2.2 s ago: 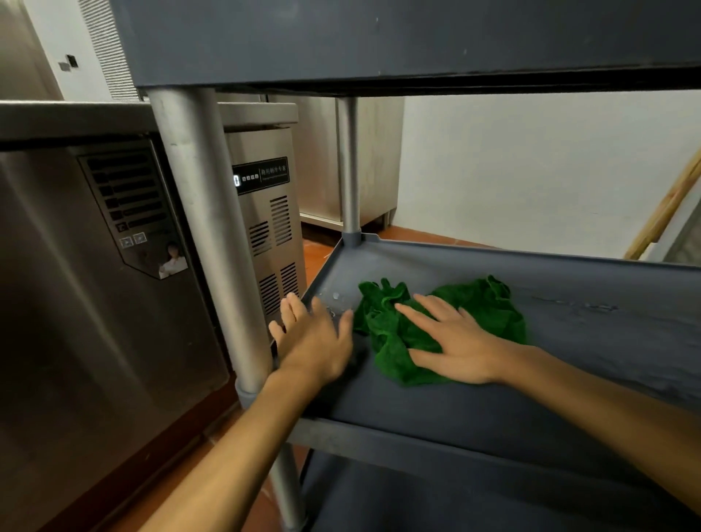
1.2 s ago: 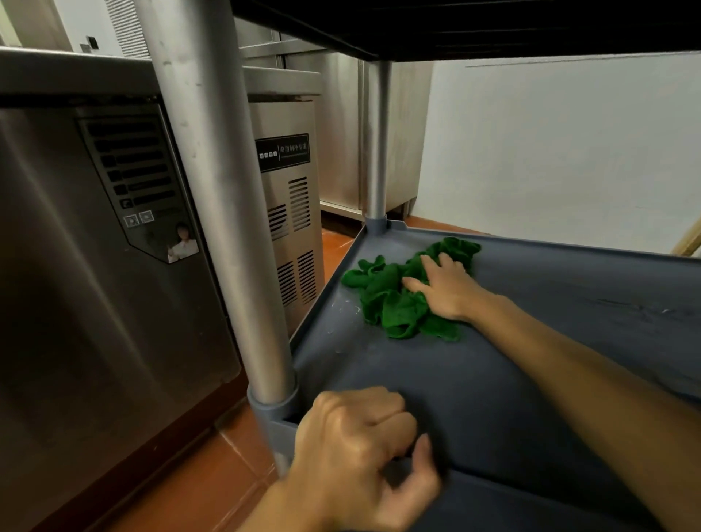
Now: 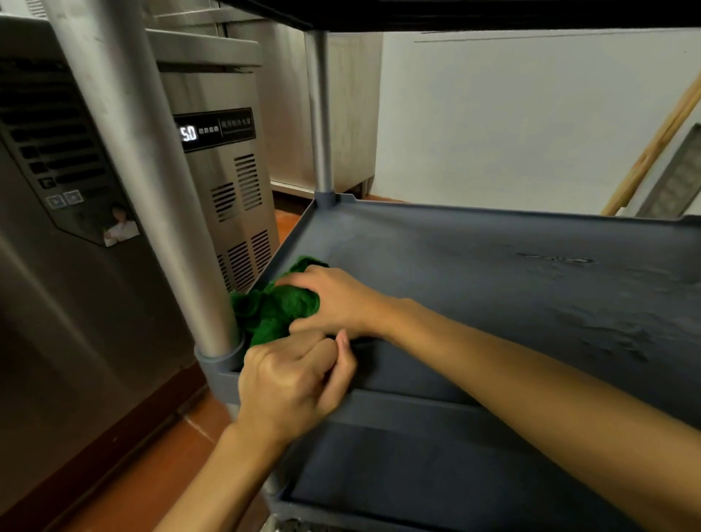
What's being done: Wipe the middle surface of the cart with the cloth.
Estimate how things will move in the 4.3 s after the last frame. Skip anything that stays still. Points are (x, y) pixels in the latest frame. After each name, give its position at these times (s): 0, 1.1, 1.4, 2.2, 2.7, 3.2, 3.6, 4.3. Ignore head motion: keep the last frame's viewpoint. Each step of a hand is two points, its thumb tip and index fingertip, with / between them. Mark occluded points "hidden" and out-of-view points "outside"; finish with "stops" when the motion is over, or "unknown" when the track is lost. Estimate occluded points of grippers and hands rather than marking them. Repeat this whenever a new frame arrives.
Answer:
green cloth: (276, 306) (625, 329) (636, 331) (580, 264) (527, 245) (501, 240) (348, 232) (399, 228)
left hand: (340, 329)/(317, 373) (348, 319)/(325, 360) (620, 412)/(545, 400) outside/(671, 427) (686, 369)/(590, 380) (412, 319)/(358, 261) (402, 324)/(359, 260) (418, 319)/(362, 262)
right hand: (289, 327)/(269, 285) (669, 328)/(632, 286) (655, 312)/(653, 268) (582, 272)/(603, 242) (505, 252)/(529, 230) (474, 226)/(502, 235) (324, 229)/(341, 209) (406, 234)/(413, 216)

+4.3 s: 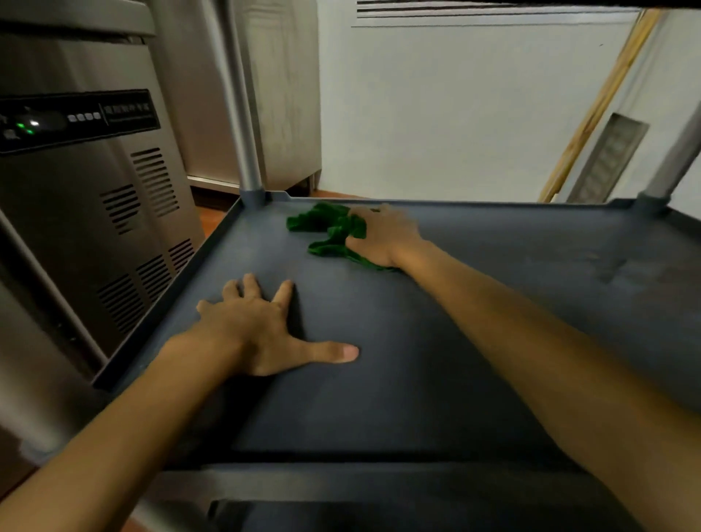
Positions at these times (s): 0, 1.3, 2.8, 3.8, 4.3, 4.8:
green cloth: (337, 230) outside (629, 324) outside (571, 352) (614, 404)
left hand: (358, 353)/(293, 277) (534, 371)/(454, 284) (518, 374)/(453, 289) (625, 506)/(551, 328) (596, 481)/(535, 301) (407, 385)/(376, 301)
right hand: (345, 238)/(353, 216) outside (660, 354)/(654, 304) outside (545, 389)/(536, 321) (693, 476)/(600, 334)

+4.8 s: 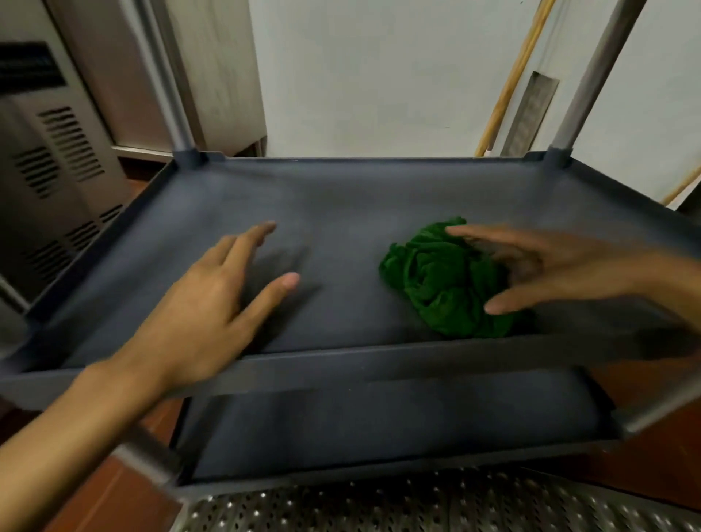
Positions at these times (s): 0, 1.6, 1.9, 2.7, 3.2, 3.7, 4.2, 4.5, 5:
green cloth: (447, 279) (247, 252) (206, 301) (448, 290) (458, 279) (485, 287) (661, 267) (623, 248) (488, 228)
left hand: (292, 275)/(276, 222) (131, 244)/(109, 188) (133, 244)/(142, 213) (268, 255)/(263, 249) (428, 241)/(414, 242) (438, 246)/(413, 247) (441, 253)/(415, 254) (472, 290)/(434, 280) (370, 268)/(355, 258)
right hand: (484, 313)/(443, 233) (146, 299)/(138, 282) (207, 353)/(196, 261) (506, 328)/(458, 247) (441, 318)/(429, 256) (523, 308)/(506, 268) outside/(693, 256) (628, 238)/(647, 223) (446, 211)/(473, 200)

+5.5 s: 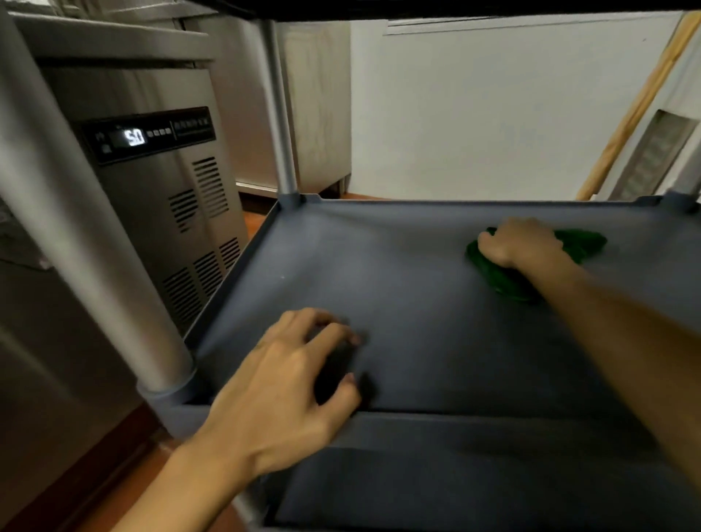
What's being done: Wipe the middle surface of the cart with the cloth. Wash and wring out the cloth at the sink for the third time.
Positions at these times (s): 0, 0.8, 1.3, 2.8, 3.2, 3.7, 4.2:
green cloth: (524, 261) (316, 260) (337, 321) (254, 480) (296, 484) (286, 476) outside
left hand: (356, 378)/(359, 345) (349, 357)/(345, 321) (325, 319)/(309, 295) (193, 425)/(280, 412) (260, 421)/(289, 428) (256, 418)/(285, 420) outside
right hand: (481, 233)/(504, 247) (298, 256)/(283, 236) (303, 308)/(307, 317) (261, 467)/(241, 413) (293, 459)/(278, 436) (266, 465)/(272, 432) outside

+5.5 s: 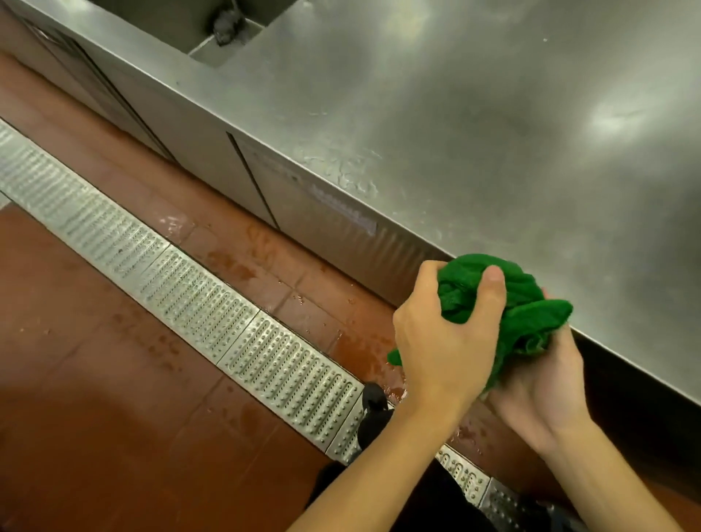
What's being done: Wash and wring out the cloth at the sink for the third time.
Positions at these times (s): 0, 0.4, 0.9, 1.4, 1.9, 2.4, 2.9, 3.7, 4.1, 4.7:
green cloth: (498, 309) (352, 178) (137, 37) outside outside outside outside outside outside outside
left hand: (492, 269)/(480, 285) (311, 147)/(317, 153) outside/(125, 7) outside outside outside outside outside outside outside
right hand: (546, 297)/(482, 287) (379, 158)/(345, 163) (132, 13)/(147, 7) outside outside outside outside outside outside outside

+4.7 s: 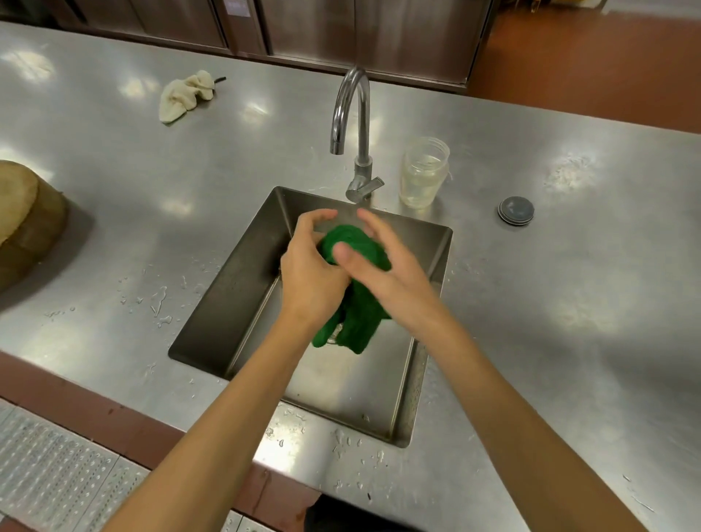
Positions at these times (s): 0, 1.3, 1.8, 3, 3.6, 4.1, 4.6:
green cloth: (353, 283) (344, 265) (334, 233) (347, 271) (337, 231) (351, 248) (356, 241)
left hand: (347, 258)/(335, 215) (354, 244)/(369, 244) (350, 245)/(342, 239) (358, 255)/(364, 255) (351, 238)/(347, 231) (359, 245)/(356, 240) (365, 241)/(371, 228)
right hand: (334, 252)/(349, 212) (390, 261)/(374, 220) (350, 291)/(356, 287) (380, 289)/(370, 240) (346, 285)/(359, 283) (344, 310)/(343, 296) (346, 296)/(341, 283)

